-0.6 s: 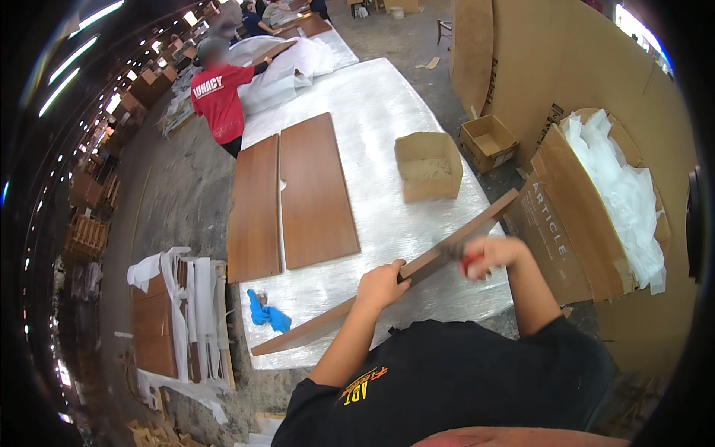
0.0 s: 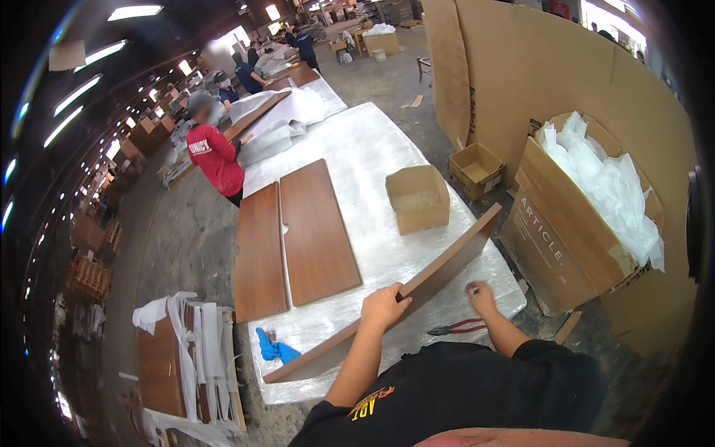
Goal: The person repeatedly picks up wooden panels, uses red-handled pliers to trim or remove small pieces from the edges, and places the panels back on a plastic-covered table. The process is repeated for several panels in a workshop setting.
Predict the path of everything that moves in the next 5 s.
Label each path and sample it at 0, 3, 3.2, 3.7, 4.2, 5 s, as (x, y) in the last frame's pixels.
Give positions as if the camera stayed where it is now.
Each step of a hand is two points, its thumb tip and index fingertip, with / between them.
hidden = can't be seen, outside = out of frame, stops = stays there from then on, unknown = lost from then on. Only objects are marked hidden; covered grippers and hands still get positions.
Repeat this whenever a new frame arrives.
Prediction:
notched brown wooden panel: (404, 299) (380, 325) (380, 325) (411, 341) (411, 337) (439, 327)
left hand: (410, 300)/(399, 293) (313, 443)/(273, 362) (144, 442)/(101, 359) (278, 390)/(282, 391) (281, 391)/(287, 386) (352, 263)/(337, 255)

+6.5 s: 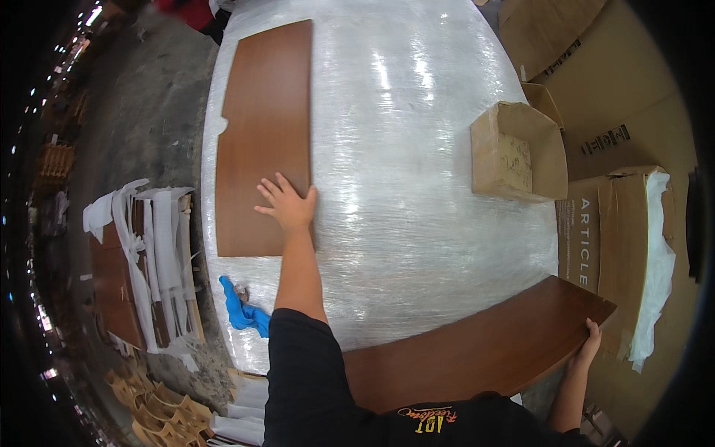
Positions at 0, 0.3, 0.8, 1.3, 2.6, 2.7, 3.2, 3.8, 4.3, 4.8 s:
notched brown wooden panel: (458, 358) (455, 357) (446, 355) (460, 365) (341, 127) (342, 151) (331, 127) (342, 124) (396, 194) hidden
notched brown wooden panel: (266, 134) (231, 142) (228, 142) (228, 142) (228, 142) (228, 142) (228, 142) (228, 142) hidden hidden
left hand: (312, 190)/(275, 176) (268, 191)/(236, 179) (336, 298)/(331, 271) (360, 413)/(366, 390) (288, 205)/(287, 221) (299, 205)/(292, 220) (292, 184)/(280, 186) (379, 225)/(343, 198) (397, 288)/(393, 263) (483, 375)/(486, 368)
right hand: (590, 320)/(589, 314) (593, 315)/(590, 311) (591, 303)/(598, 291) (623, 269)/(606, 273) (400, 197)/(395, 195) (394, 195)/(393, 196) (386, 164)/(398, 160) (479, 353)/(484, 351) (460, 399)/(455, 401) (452, 425)/(455, 430)

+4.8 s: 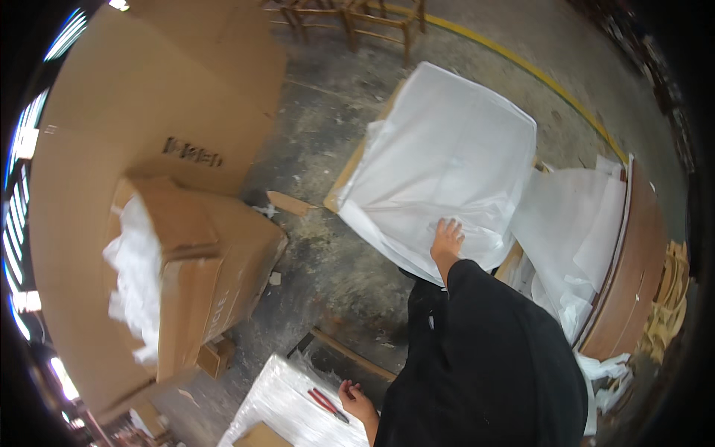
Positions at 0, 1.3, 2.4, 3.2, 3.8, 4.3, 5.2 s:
notched brown wooden panel: hidden (487, 169) (477, 182) (482, 182) (482, 181) (453, 266) outside
white foam wrapping sheet: (447, 168) (373, 137) (368, 143) (368, 143) (368, 143) (368, 143) hidden
left hand: (350, 388)/(346, 381) (322, 264)/(330, 265) (396, 249)/(396, 254) (417, 253)/(414, 256) (430, 258)/(421, 251) (419, 393)/(413, 381) outside
right hand: (437, 241)/(441, 221) (422, 150)/(400, 149) (470, 264)/(473, 276) (481, 270)/(478, 278) (511, 215)/(502, 225) (419, 199)/(402, 207) (304, 421)/(310, 413)

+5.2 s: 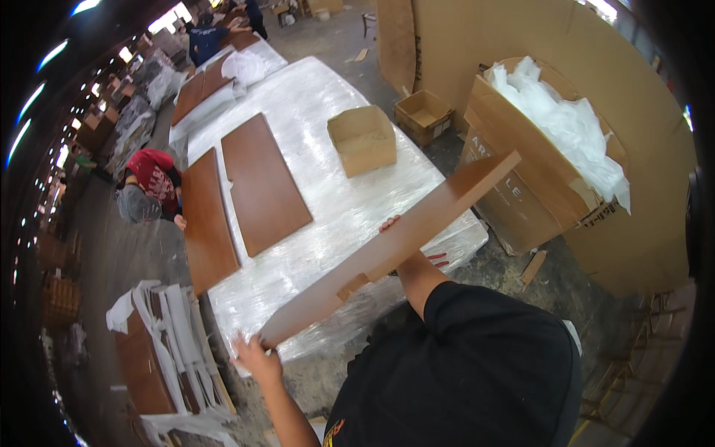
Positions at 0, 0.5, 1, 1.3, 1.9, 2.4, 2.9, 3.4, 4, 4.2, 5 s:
red-handled pliers: (437, 260) (410, 266) (411, 270) (380, 237) (357, 224) (357, 224) (359, 224) (371, 227) (360, 142) (356, 141) (358, 227)
notched brown wooden panel: (385, 248) (372, 227) (353, 220) (337, 223) (333, 225) (333, 226) (341, 224) (346, 220) (348, 213) (346, 224) (335, 225)
left hand: (262, 348)/(254, 338) (317, 285)/(307, 276) (309, 260)/(297, 249) (332, 235)/(315, 236) (334, 237)/(317, 237) (334, 237)/(317, 237) (333, 238)/(317, 237) (334, 242)/(319, 239) (345, 232)/(339, 229) (351, 238)/(342, 232) (340, 228)/(332, 222)
right hand: (383, 211)/(382, 218) (419, 279)/(419, 263) (421, 283)/(426, 277) (384, 251)/(396, 252) (376, 235)/(384, 231) (377, 233)/(382, 228) (368, 240)/(380, 234) (367, 243)/(383, 248) (355, 134)/(356, 142) (354, 138)/(354, 143) (380, 241)/(385, 236)

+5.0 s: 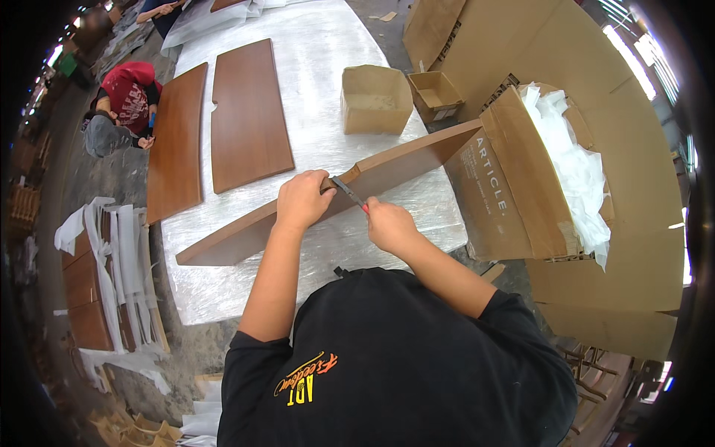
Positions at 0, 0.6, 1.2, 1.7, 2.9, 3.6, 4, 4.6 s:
red-handled pliers: (356, 199) (357, 197) (356, 199) (374, 217) (380, 108) (379, 214) stops
right hand: (369, 217)/(375, 212) (370, 209)/(377, 208) (363, 217)/(374, 209) (358, 228)/(372, 230) (376, 97)/(372, 102) (378, 226)/(375, 226) (374, 218)/(373, 221) (361, 219)/(369, 231)

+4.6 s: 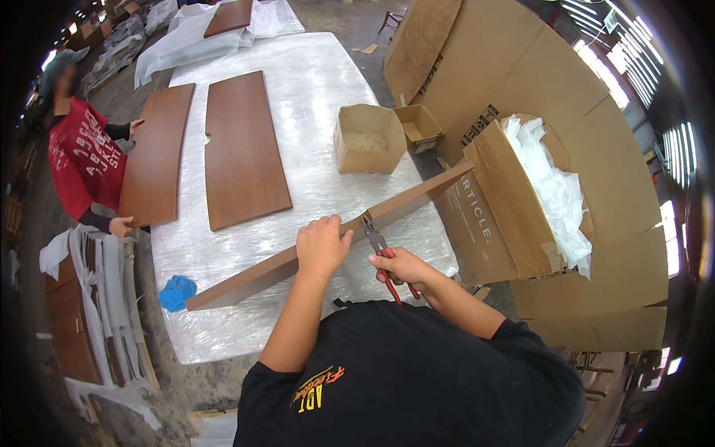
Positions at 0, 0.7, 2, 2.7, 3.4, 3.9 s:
red-handled pliers: (383, 253) (383, 259) (379, 138) (433, 164) (388, 272) (390, 276)
notched brown wooden panel: (346, 234) (349, 235) (349, 228) (342, 233) (354, 223) (386, 216)
left hand: (349, 234)/(336, 230) (349, 236)/(336, 234) (360, 221)/(337, 232) (361, 235)/(342, 224) (385, 211)/(370, 201) (408, 204)/(390, 197)
right hand: (370, 257)/(377, 267) (373, 257)/(381, 271) (371, 125)/(372, 134) (427, 169)/(422, 180) (399, 263)/(401, 258) (403, 241)/(397, 236)

